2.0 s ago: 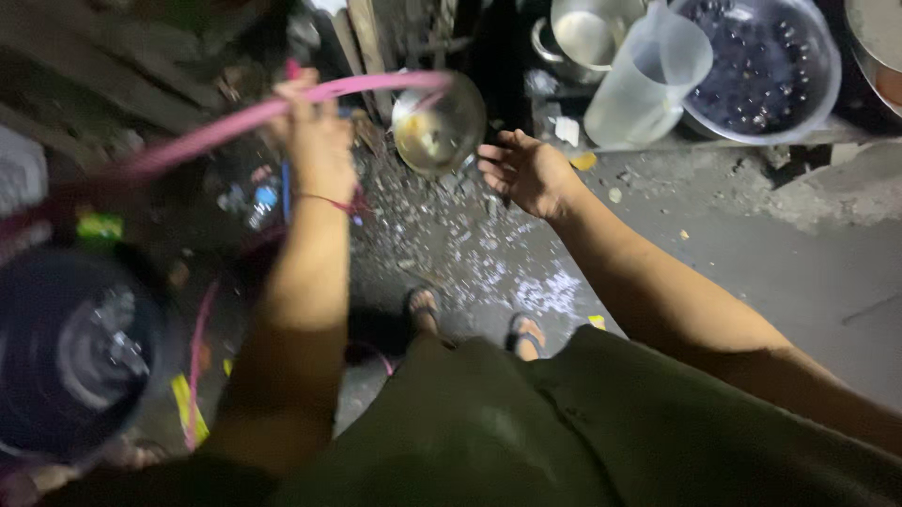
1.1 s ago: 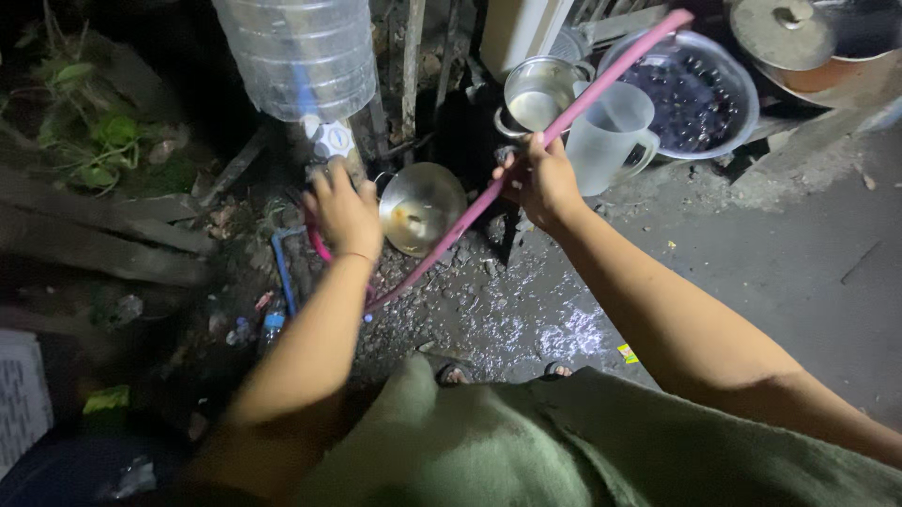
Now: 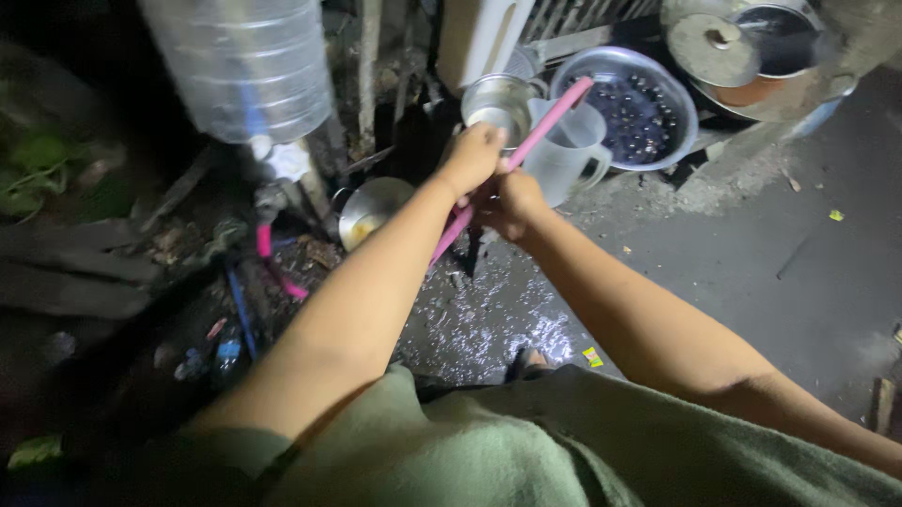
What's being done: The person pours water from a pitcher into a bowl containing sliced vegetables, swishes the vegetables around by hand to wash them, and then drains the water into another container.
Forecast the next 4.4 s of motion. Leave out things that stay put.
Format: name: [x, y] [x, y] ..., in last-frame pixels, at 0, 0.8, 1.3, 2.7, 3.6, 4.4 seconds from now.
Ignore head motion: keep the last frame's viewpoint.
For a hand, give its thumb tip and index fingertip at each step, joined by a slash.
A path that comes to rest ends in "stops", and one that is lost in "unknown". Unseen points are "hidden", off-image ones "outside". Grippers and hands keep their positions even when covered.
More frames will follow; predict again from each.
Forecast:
pink garden hose: [496, 175] [513, 137] [508, 115] [579, 142] [561, 143] [494, 121]
translucent plastic pitcher: [567, 149] [567, 149] [567, 149] [567, 149] [565, 117] [569, 88]
left hand: [502, 130]/[495, 142] [532, 113]/[542, 94] [525, 97]/[533, 78] [574, 83]/[585, 105] [593, 106]/[600, 107] [515, 91]/[528, 98]
right hand: [493, 165]/[478, 175] [579, 101]/[571, 92] [580, 78]/[576, 77] [596, 66]/[598, 74] [592, 130]/[597, 135] [609, 50]/[611, 48]

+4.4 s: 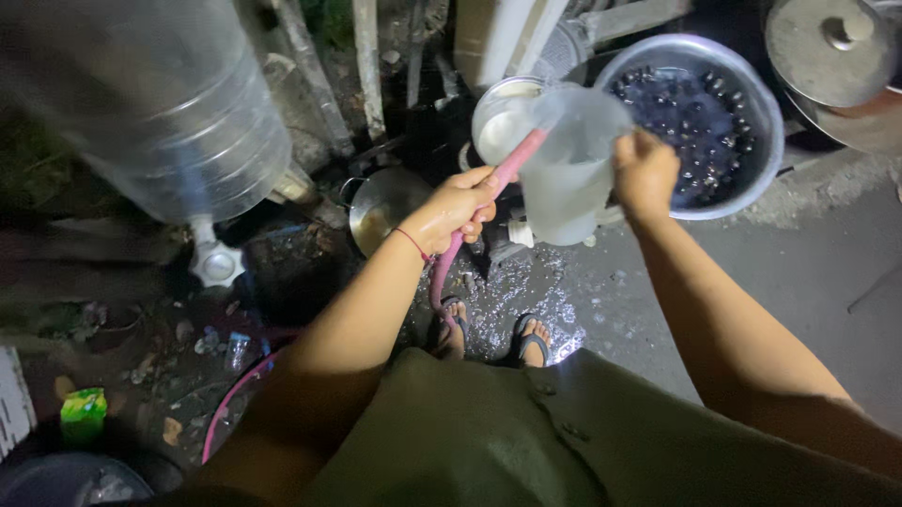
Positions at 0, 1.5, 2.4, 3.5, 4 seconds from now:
pink garden hose: [472, 208] [373, 198] [362, 190] [371, 187] [367, 194]
translucent plastic pitcher: [572, 162] [474, 177] [407, 96] [384, 95] [391, 147]
left hand: [497, 179]/[515, 184] [396, 150]/[416, 157] [370, 146]/[393, 149] [381, 148]/[398, 152] [378, 156]/[389, 166]
right hand: [621, 130]/[626, 123] [456, 110]/[469, 110] [424, 49]/[433, 49] [434, 100]/[446, 90] [417, 127]/[421, 115]

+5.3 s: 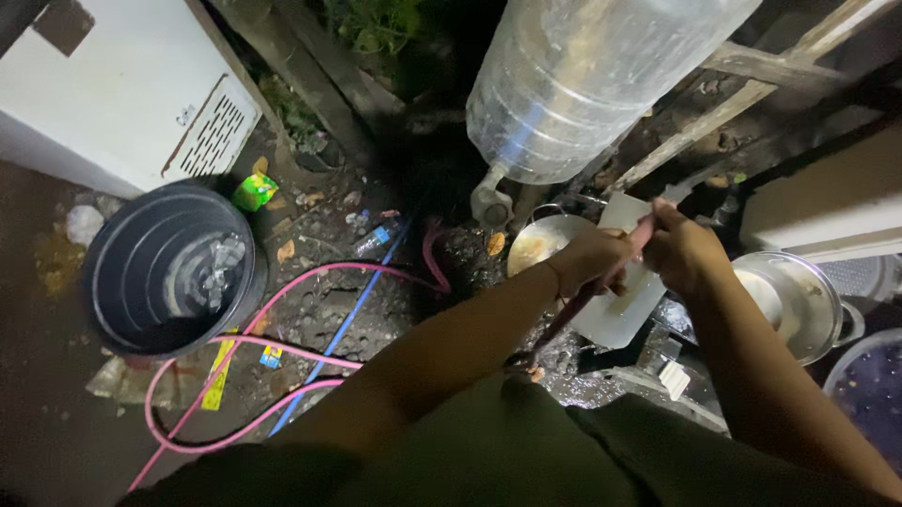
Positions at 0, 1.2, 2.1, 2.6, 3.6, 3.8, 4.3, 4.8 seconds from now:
pink garden hose: [599, 279] [678, 271] [647, 277] [679, 332] [696, 371] [704, 374] [722, 367] [734, 348]
translucent plastic pitcher: [623, 275] [685, 241] [803, 335] [829, 402] [807, 440] [802, 432] [836, 447] [836, 447]
left hand: [639, 242]/[633, 263] [686, 265]/[674, 278] [711, 270]/[675, 290] [749, 338]/[711, 351] [768, 386]/[734, 396] [778, 387]/[743, 397] [795, 388]/[756, 395] [823, 376]/[775, 382]
right hand: [661, 199]/[639, 217] [737, 216]/[710, 235] [818, 369]/[876, 361] [864, 440]/outside [788, 483]/[825, 485] [790, 474]/[818, 476] [851, 459]/[845, 444] [867, 422]/[836, 410]

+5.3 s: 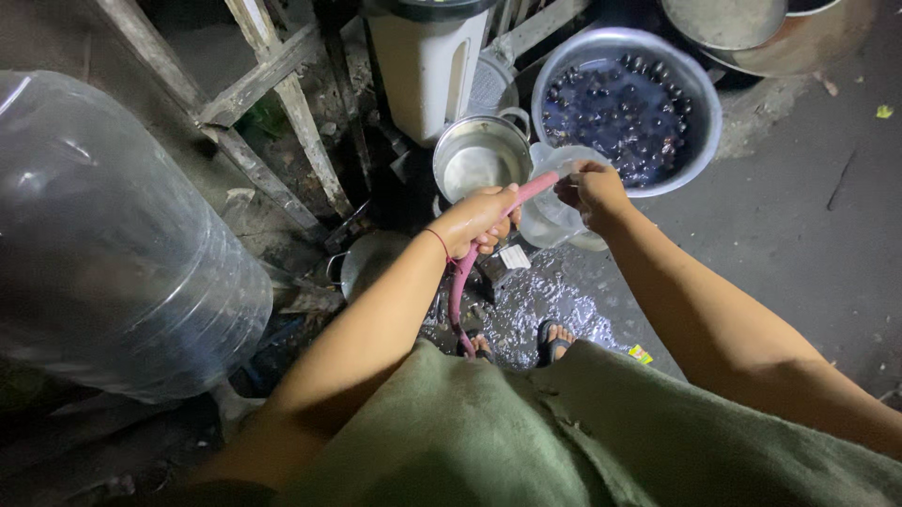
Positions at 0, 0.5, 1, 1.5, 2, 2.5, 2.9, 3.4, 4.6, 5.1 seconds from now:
pink garden hose: [482, 231] [468, 181] [459, 101] [454, 98] [445, 133] [458, 204] [474, 207] [482, 212] [424, 101] [395, 20]
plastic bag of sliced green vegetables: outside outside outside outside outside [677, 67] [665, 163] [590, 207] [570, 111] [570, 111]
left hand: [514, 186]/[514, 218] [492, 126]/[504, 159] [475, 48]/[497, 69] [461, 40]/[482, 60] [461, 80]/[481, 103] [480, 160]/[494, 183] [514, 171]/[516, 200] [523, 180]/[522, 209] [423, 46]/[448, 74] outside
right hand: [573, 171]/[567, 166] [558, 72]/[551, 69] outside outside outside [688, 71]/[689, 48] [672, 155]/[663, 138] [586, 190]/[579, 179] outside outside

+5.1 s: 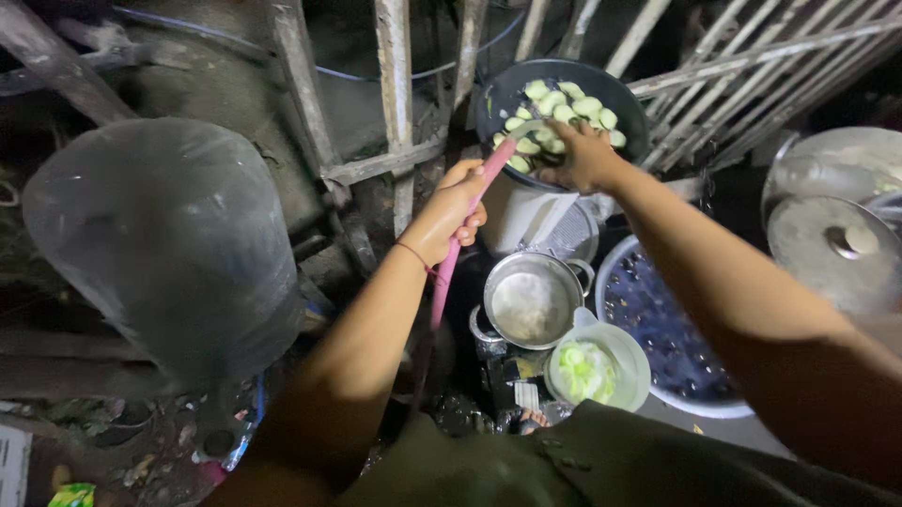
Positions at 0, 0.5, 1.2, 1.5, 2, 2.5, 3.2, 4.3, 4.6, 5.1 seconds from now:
pink garden hose: [459, 225] [487, 207] [485, 204] [485, 209] [487, 210] [489, 207] [487, 206] [446, 285] [488, 374] [551, 448]
left hand: [485, 171]/[493, 173] [515, 144]/[519, 143] [513, 138]/[520, 152] [511, 137]/[525, 140] [513, 142]/[523, 147] [512, 145]/[522, 156] [502, 146]/[516, 152] [444, 245]/[462, 254] [514, 309]/[518, 334] [590, 385]/[583, 396]
right hand: [542, 182]/[549, 117] [550, 144]/[550, 131] [547, 122]/[552, 97] [535, 130]/[519, 114] [521, 133]/[514, 113] [526, 96]/[528, 86] [503, 86]/[501, 88] [462, 186]/[454, 185] [544, 264]/[523, 270] [605, 377]/[599, 367]

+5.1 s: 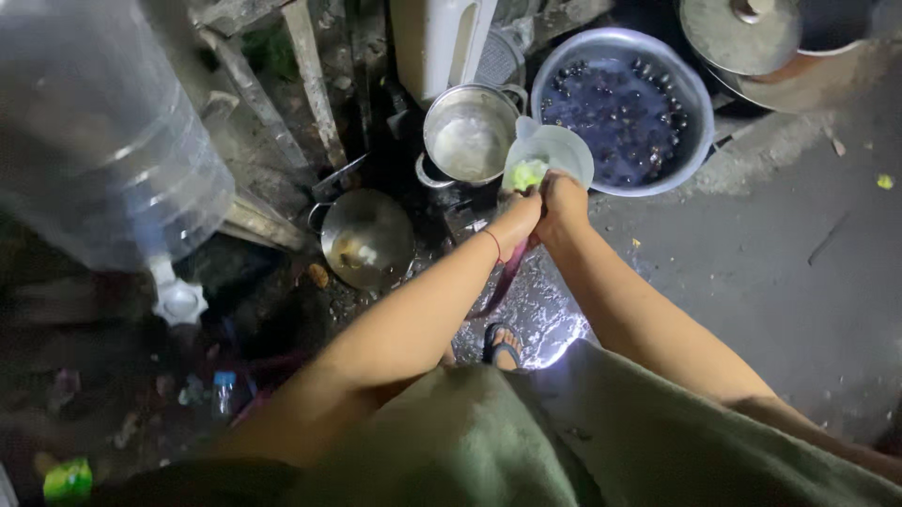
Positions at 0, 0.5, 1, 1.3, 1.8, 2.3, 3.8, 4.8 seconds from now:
pink garden hose: [519, 251] [502, 216] [493, 222] [482, 220] [501, 205] [506, 205] [476, 245] [491, 277]
white tap knob: [179, 301] [179, 301] [179, 301] [179, 301] [179, 301] [179, 301] [224, 289] [226, 296]
left hand: [540, 179]/[537, 194] [459, 176]/[455, 174] [423, 199]/[423, 196] [435, 215]/[437, 210] [474, 211]/[480, 208] [486, 199]/[491, 198] [287, 257]/[254, 235] [377, 282]/[374, 249]
right hand: [553, 171]/[546, 165] [546, 145]/[535, 141] [531, 143]/[522, 138] [529, 144]/[521, 142] [548, 146]/[532, 144] [562, 157]/[549, 148] [523, 172]/[518, 167] [548, 193]/[542, 190]

